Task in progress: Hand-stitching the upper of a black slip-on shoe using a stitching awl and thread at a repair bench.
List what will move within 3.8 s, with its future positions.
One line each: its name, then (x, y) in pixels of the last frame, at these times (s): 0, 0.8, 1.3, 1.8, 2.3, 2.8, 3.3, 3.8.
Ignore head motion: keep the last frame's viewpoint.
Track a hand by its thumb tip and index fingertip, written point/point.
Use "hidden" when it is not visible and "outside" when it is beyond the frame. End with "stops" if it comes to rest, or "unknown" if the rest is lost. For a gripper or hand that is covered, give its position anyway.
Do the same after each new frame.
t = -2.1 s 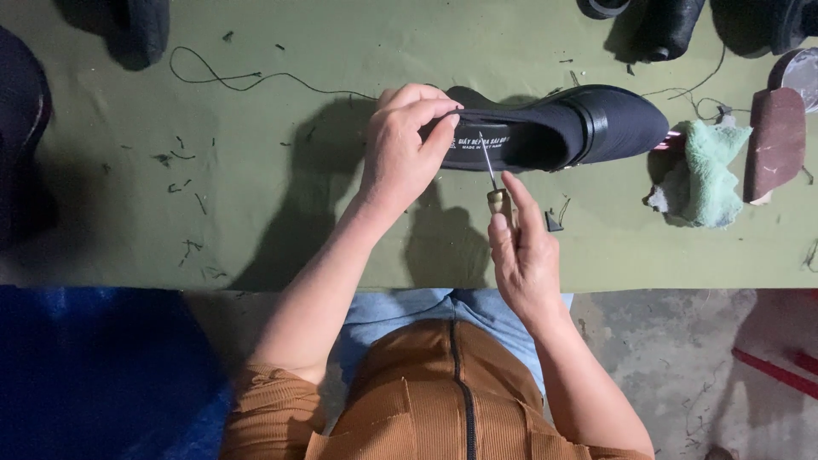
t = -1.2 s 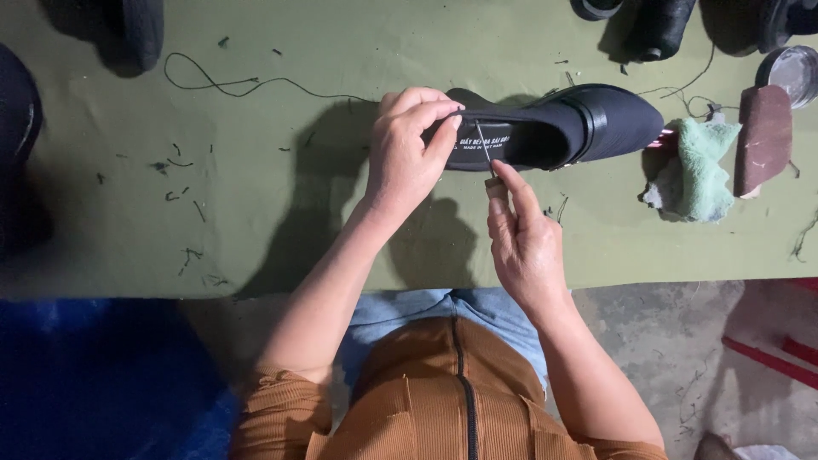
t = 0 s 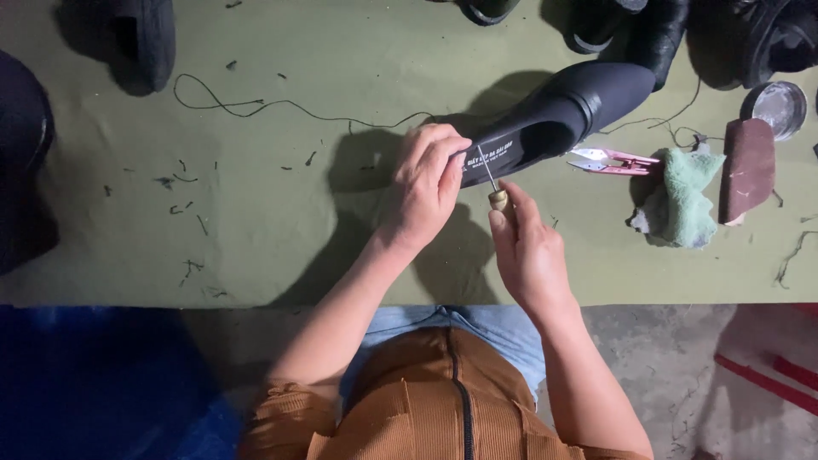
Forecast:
black slip-on shoe: (543, 121) (545, 116) (544, 110) (540, 104) (539, 101) (539, 105) (539, 103) (542, 135)
stitching awl with wooden handle: (497, 195) (494, 196) (499, 189) (503, 181) (503, 176) (501, 178) (494, 180) (486, 196)
right hand: (496, 217)/(505, 186) (497, 209)/(490, 190) (495, 204)/(500, 175) (510, 199)/(507, 169) (508, 193)/(509, 162) (503, 198)/(504, 165) (492, 196)/(498, 168) (491, 206)/(469, 191)

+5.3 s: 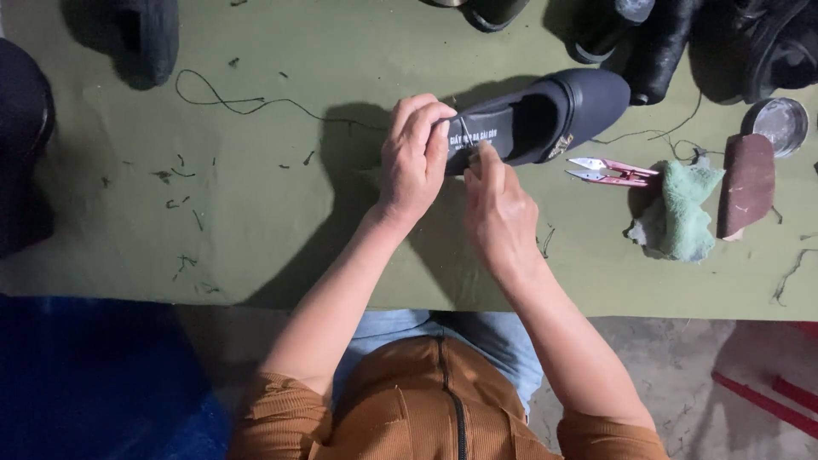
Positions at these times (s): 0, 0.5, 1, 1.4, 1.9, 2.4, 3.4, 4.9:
black slip-on shoe: (518, 124) (520, 133) (516, 155) (514, 160) (515, 163) (517, 163) (522, 154) (526, 156)
stitching awl with wooden handle: (473, 153) (468, 167) (462, 203) (460, 209) (461, 212) (461, 211) stops
long black thread: (284, 100) (284, 100) (284, 100) (284, 100) (284, 100) (289, 100) (288, 106) (305, 110)
left hand: (441, 122)/(453, 112) (439, 142)/(449, 128) (420, 176)/(421, 143) (416, 156)/(438, 145) (415, 140)/(419, 157) (394, 132)/(396, 142) (435, 134)/(448, 137) (408, 141)/(427, 160)
right hand: (474, 172)/(484, 145) (468, 184)/(471, 160) (461, 219)/(462, 186) (461, 224)/(458, 192) (461, 224)/(459, 190) (463, 224)/(462, 190) (471, 224)/(468, 189) (471, 228)/(466, 191)

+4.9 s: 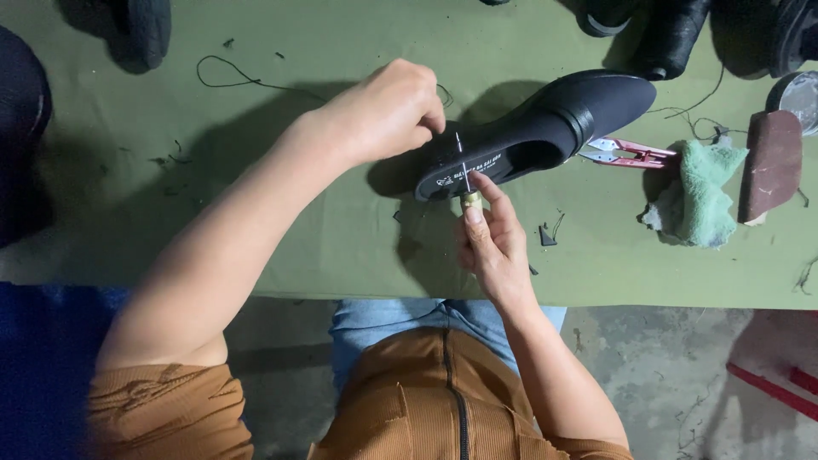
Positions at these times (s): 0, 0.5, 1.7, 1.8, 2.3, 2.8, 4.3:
left hand: (407, 121)/(427, 141) (451, 126)/(454, 149) (463, 115)/(473, 123) (468, 110)/(473, 122) (446, 112)/(450, 119) (439, 141)/(441, 149) (453, 157)/(451, 142)

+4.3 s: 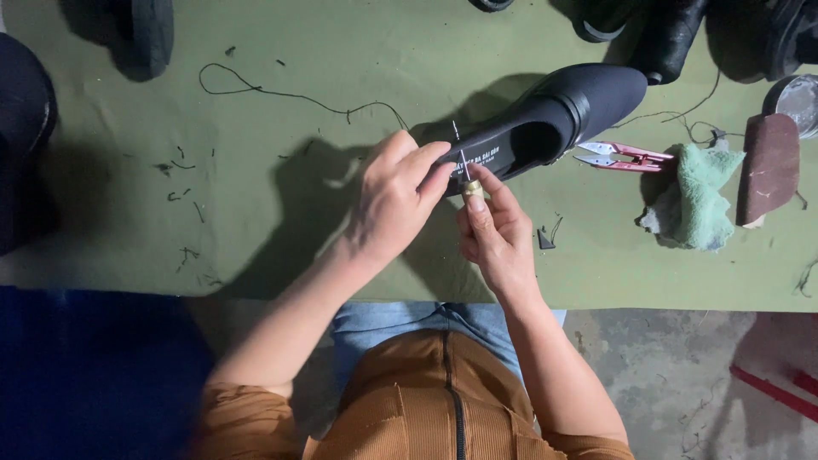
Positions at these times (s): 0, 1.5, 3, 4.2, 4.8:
stitching awl with wooden handle: (472, 185) (472, 198) (486, 201) (503, 190) (495, 197)
left hand: (449, 162)/(447, 147) (453, 160)/(443, 153) (450, 151)/(442, 144) (443, 149)/(448, 134) (442, 144)/(446, 132)
right hand: (474, 200)/(469, 168) (490, 214)/(466, 185) (491, 216)/(484, 191) (520, 193)/(511, 195) (500, 221)/(509, 195)

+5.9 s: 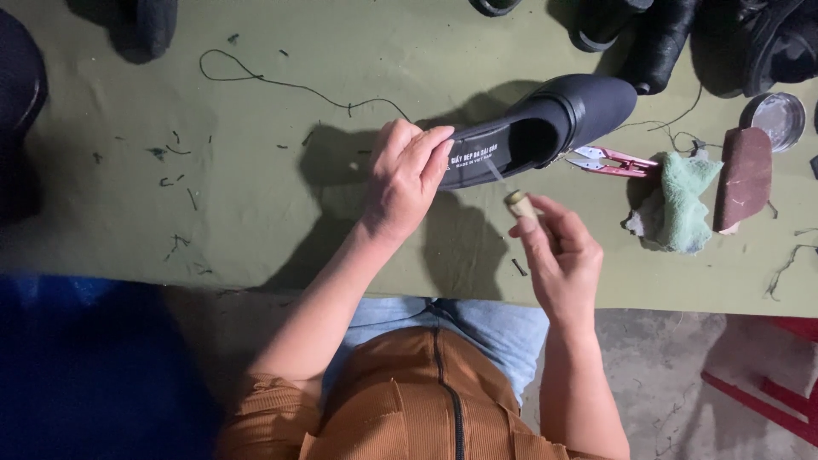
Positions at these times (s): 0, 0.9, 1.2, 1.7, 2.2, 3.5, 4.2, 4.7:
black slip-on shoe: (521, 132) (509, 115) (503, 119) (503, 116) (513, 107) (517, 129) (519, 123) (515, 130)
stitching awl with wooden handle: (514, 198) (520, 90) (520, 150) (524, 70) (520, 77) (491, 135) (504, 114) (499, 183)
left hand: (448, 142)/(447, 132) (452, 74)/(449, 81) (449, 82)/(447, 83) (439, 87)/(447, 79) (416, 64)/(438, 66) (434, 61)/(447, 68) (436, 118)/(458, 73) (437, 118)/(443, 109)
right hand: (518, 216)/(526, 197) (517, 121)/(525, 89) (512, 178)/(523, 148) (511, 119)/(514, 83) (508, 124)/(513, 74) (476, 158)/(519, 111) (483, 133)/(524, 95) (492, 201)/(506, 166)

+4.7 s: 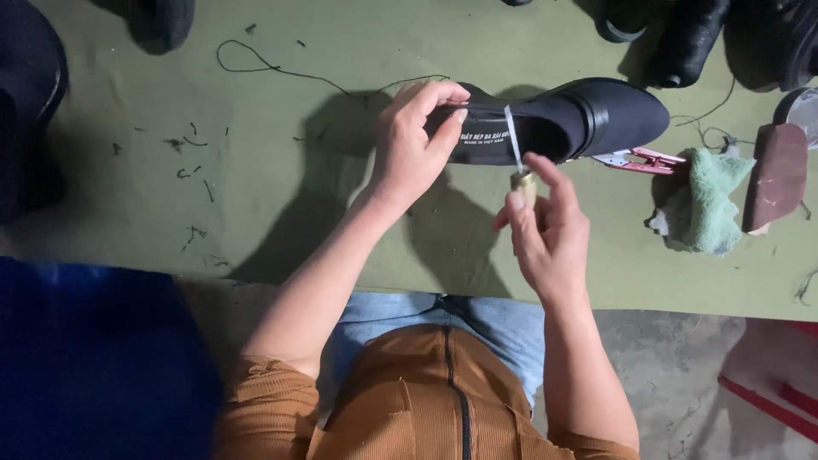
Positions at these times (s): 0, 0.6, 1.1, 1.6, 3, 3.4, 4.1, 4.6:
black slip-on shoe: (539, 123) (541, 123) (543, 122) (544, 121) (544, 120) (544, 120) (546, 118) (548, 93)
stitching awl with wooden handle: (521, 178) (496, 178) (501, 175) (495, 177) (505, 175) (503, 176) (494, 172) (496, 176)
left hand: (457, 110)/(465, 101) (456, 107)/(464, 99) (459, 106)/(464, 98) (461, 105)/(462, 96) (463, 105)/(473, 90) (459, 108)/(473, 93) (467, 110)/(480, 98) (475, 124)/(486, 118)
right hand: (513, 197)/(528, 161) (494, 195)/(496, 162) (496, 193)/(505, 165) (491, 195)/(497, 164) (502, 193)/(510, 161) (499, 193)/(506, 161) (491, 188)/(495, 164) (497, 183)/(481, 169)

